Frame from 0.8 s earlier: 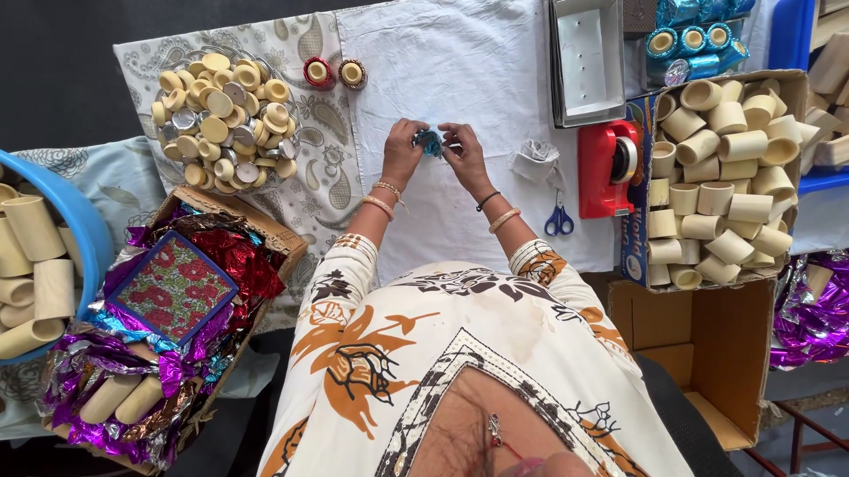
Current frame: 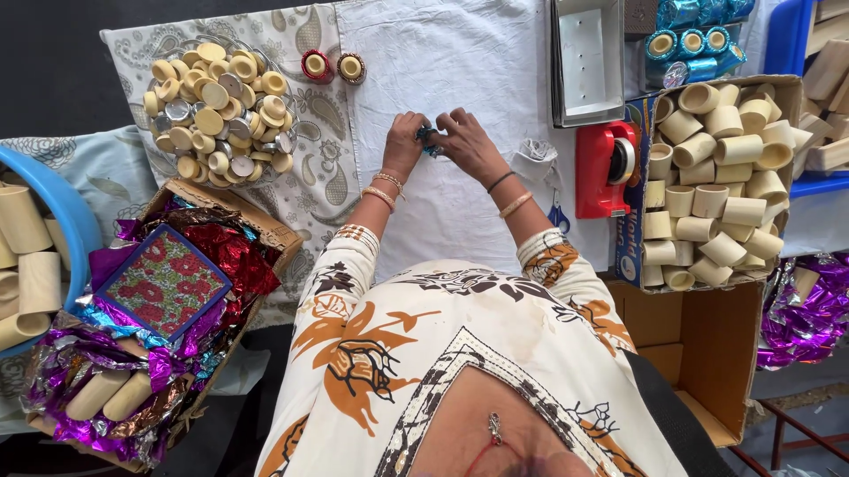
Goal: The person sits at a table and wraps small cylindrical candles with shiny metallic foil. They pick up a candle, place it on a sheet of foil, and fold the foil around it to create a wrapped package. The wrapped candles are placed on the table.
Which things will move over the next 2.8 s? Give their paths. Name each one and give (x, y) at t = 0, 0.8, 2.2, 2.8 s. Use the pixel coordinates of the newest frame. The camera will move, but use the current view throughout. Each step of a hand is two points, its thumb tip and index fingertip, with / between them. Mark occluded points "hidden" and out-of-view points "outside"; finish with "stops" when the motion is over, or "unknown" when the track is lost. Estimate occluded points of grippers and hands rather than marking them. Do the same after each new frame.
left hand: (424, 134)/(427, 124) (427, 159)/(425, 154) (420, 154)/(425, 154) (415, 154)/(425, 151)
right hand: (437, 151)/(434, 142) (433, 145)/(432, 135) (459, 139)/(453, 132) (434, 143)/(434, 138)

